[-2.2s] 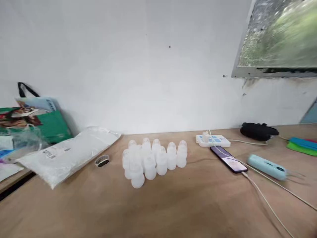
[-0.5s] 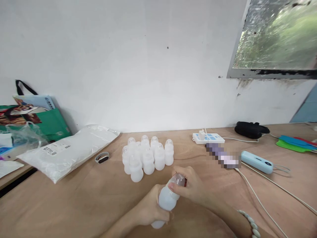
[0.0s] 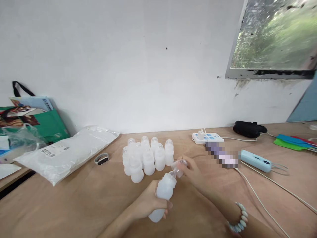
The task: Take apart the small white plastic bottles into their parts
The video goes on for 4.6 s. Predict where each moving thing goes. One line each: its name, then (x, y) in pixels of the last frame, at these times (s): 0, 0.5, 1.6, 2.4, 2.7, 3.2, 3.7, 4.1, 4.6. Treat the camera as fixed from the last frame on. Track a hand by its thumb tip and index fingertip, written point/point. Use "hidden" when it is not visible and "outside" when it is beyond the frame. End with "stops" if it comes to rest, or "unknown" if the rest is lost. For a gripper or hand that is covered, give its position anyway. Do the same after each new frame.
white plastic bottle: (160, 200) (158, 183) (161, 185) (161, 186) (160, 187) (166, 176) (176, 165) (179, 151) (179, 151)
clear dome cap: (180, 167) (196, 154) stops
translucent screw ring: (169, 180) (159, 169) (169, 177) (171, 180) (180, 159) (179, 170) (179, 183) (180, 164) (169, 179)
clear silicone nipple: (173, 173) (159, 161) (174, 173) (176, 178) (186, 158) (184, 168) (183, 179) (185, 162) (174, 177)
left hand: (171, 209)/(169, 194) (168, 181)/(165, 172) (165, 193)/(167, 184) (160, 192)/(161, 187) (169, 189)/(168, 175) (166, 185)/(166, 178) (167, 190)/(168, 174) (168, 190)/(168, 174) (169, 182)/(169, 188)
right hand: (176, 162)/(178, 169) (193, 151)/(194, 146) (171, 183)/(166, 168) (170, 188)/(167, 178) (180, 164)/(176, 154) (180, 179)/(176, 169) (180, 194)/(174, 183) (179, 168)/(178, 163) (170, 188)/(168, 174)

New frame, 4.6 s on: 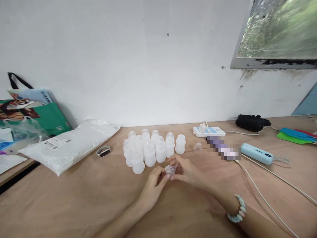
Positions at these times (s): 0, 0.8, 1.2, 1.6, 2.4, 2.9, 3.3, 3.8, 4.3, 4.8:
white plastic bottle: (170, 147) (170, 147) (170, 147) (170, 147) (167, 143) (171, 153) (165, 169) (162, 174) (159, 182) (157, 183)
clear dome cap: (170, 136) (170, 136) (170, 136) (170, 136) (169, 136) (184, 143) (177, 155) (174, 161) (178, 161) (197, 145)
translucent screw ring: (169, 171) (165, 176) (167, 176) (184, 149) (184, 168) stops
translucent screw ring: (170, 141) (170, 141) (170, 141) (170, 141) (169, 140) (179, 149) (172, 163) (169, 169) (172, 170) (169, 169)
clear silicone nipple: (174, 169) (170, 174) (169, 175) (163, 173) (161, 180) stops
left hand: (169, 174)/(170, 179) (169, 174)/(168, 180) (167, 178)/(167, 182) (162, 173)/(160, 179) (152, 175)/(154, 181) (166, 179)/(164, 160) (164, 182)/(169, 166) (166, 187)/(167, 177) (168, 191)/(170, 185) (168, 184)/(168, 182)
right hand: (170, 179)/(168, 166) (166, 184)/(163, 171) (166, 187)/(163, 173) (182, 150)/(179, 151) (172, 142)/(168, 133) (183, 150)/(183, 142) (169, 160)/(174, 160) (168, 166)/(169, 166) (177, 154)/(178, 164) (200, 144)/(196, 144)

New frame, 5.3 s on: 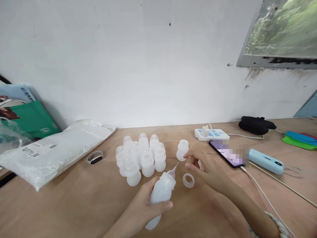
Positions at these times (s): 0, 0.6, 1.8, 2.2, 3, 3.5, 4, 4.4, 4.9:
white plastic bottle: (158, 200) (156, 214) (158, 199) (180, 164) (170, 153) stops
clear dome cap: (200, 157) (196, 164) stops
translucent screw ring: (168, 180) (172, 192) (178, 201) (194, 161) (178, 156) (168, 190) (166, 196) (166, 207) (177, 189)
clear silicone nipple: (172, 173) (177, 186) (184, 198) (184, 180) (183, 156) (174, 187) (172, 196) (172, 207) (162, 202)
left hand: (171, 203)/(169, 185) (171, 221)/(170, 209) (175, 206)/(172, 187) (168, 199)/(169, 182) (164, 207)/(167, 202) (169, 194)/(169, 180) (167, 191)/(171, 197) (173, 207)/(167, 213) (165, 201)/(161, 208)
right hand: (185, 164)/(184, 161) (174, 211)/(167, 180) (176, 207)/(169, 193) (188, 161)/(188, 161) (174, 161)/(173, 151) (166, 200)/(164, 186) (171, 204)/(168, 198) (168, 219)/(163, 203) (181, 200)/(175, 179)

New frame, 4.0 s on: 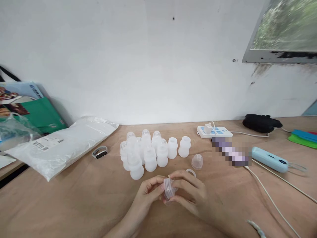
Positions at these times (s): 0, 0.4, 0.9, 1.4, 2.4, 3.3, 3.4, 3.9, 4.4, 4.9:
white plastic bottle: (162, 156) (162, 156) (162, 156) (162, 156) (162, 156) (164, 158) (165, 160) (165, 200) (161, 206) (161, 198)
clear dome cap: (162, 143) (162, 143) (162, 143) (162, 143) (162, 143) (166, 147) (173, 146) (186, 183) (209, 145) (198, 158)
translucent screw ring: (168, 188) (168, 198) (179, 182) (189, 173) (187, 183) stops
translucent screw ring: (162, 149) (162, 149) (162, 149) (162, 149) (162, 149) (165, 151) (170, 151) (178, 189) (173, 186) (172, 180)
clear silicone nipple: (174, 189) (173, 199) (164, 193) (159, 191) (159, 190) (156, 192) (156, 192) hidden hidden hidden
left hand: (169, 184)/(173, 190) (174, 199)/(169, 205) (167, 193)/(163, 199) (157, 189)/(156, 192) (151, 189)/(155, 193) (156, 186)/(161, 174) (158, 188)/(160, 170) (174, 212)/(173, 189) (168, 220)/(173, 206) (171, 210)/(171, 194)
right hand: (172, 196)/(170, 191) (170, 210)/(165, 195) (182, 193)/(177, 173) (194, 176)/(188, 175) (194, 190)/(186, 187) (164, 152)/(162, 143) (168, 154)/(168, 144) (174, 184)/(179, 186) (207, 145)/(209, 142) (181, 179)/(178, 170)

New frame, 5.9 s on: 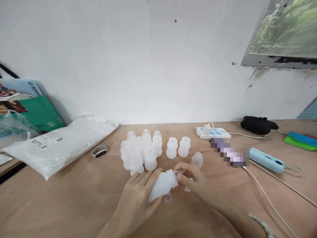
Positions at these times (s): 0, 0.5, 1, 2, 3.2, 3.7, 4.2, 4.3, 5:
white plastic bottle: (159, 187) (161, 188) (160, 190) (166, 225) (170, 159) (162, 156) stops
translucent screw ring: (172, 178) (173, 181) (175, 182) (178, 175) (187, 159) (166, 153) (169, 172) (167, 174) (161, 188)
clear silicone nipple: (177, 176) (178, 179) (181, 180) (183, 175) (192, 158) (184, 165) (175, 171) (174, 175) (168, 188)
left hand: (157, 190)/(163, 173) (154, 189)/(164, 172) (159, 194)/(167, 177) (164, 189)/(169, 189) (148, 180)/(150, 163) (148, 179)/(152, 168) (156, 177)/(159, 178) (159, 177)/(161, 184) (167, 187)/(167, 193)
right hand: (172, 176)/(174, 180) (173, 175)/(169, 177) (174, 181)/(170, 177) (175, 174)/(174, 173) (182, 159)/(185, 163) (166, 158)/(170, 158) (168, 181)/(172, 172) (166, 186)/(171, 178) (162, 203)/(162, 195)

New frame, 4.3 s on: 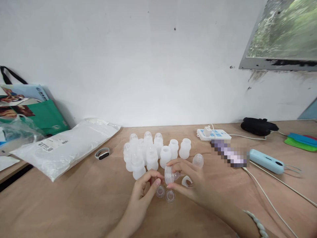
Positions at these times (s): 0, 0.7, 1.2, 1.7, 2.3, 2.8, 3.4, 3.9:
translucent screw ring: (169, 175) (163, 188) (165, 189) (186, 154) (182, 159) (190, 172) (190, 175) (190, 178)
clear silicone nipple: (176, 175) (170, 188) (172, 188) (165, 180) (166, 188) stops
left hand: (162, 178)/(163, 184) (169, 187)/(169, 193) (171, 187)/(169, 195) (163, 178)/(160, 186) (163, 182)/(165, 184) (163, 185)/(165, 188) (163, 186)/(166, 187) (161, 183)/(166, 183)
right hand: (168, 186)/(172, 178) (165, 202)/(165, 195) (164, 203)/(166, 185) (186, 158)/(186, 149) (181, 163)/(179, 155) (192, 176)/(187, 171) (198, 173)/(189, 178) (179, 157)/(172, 155)

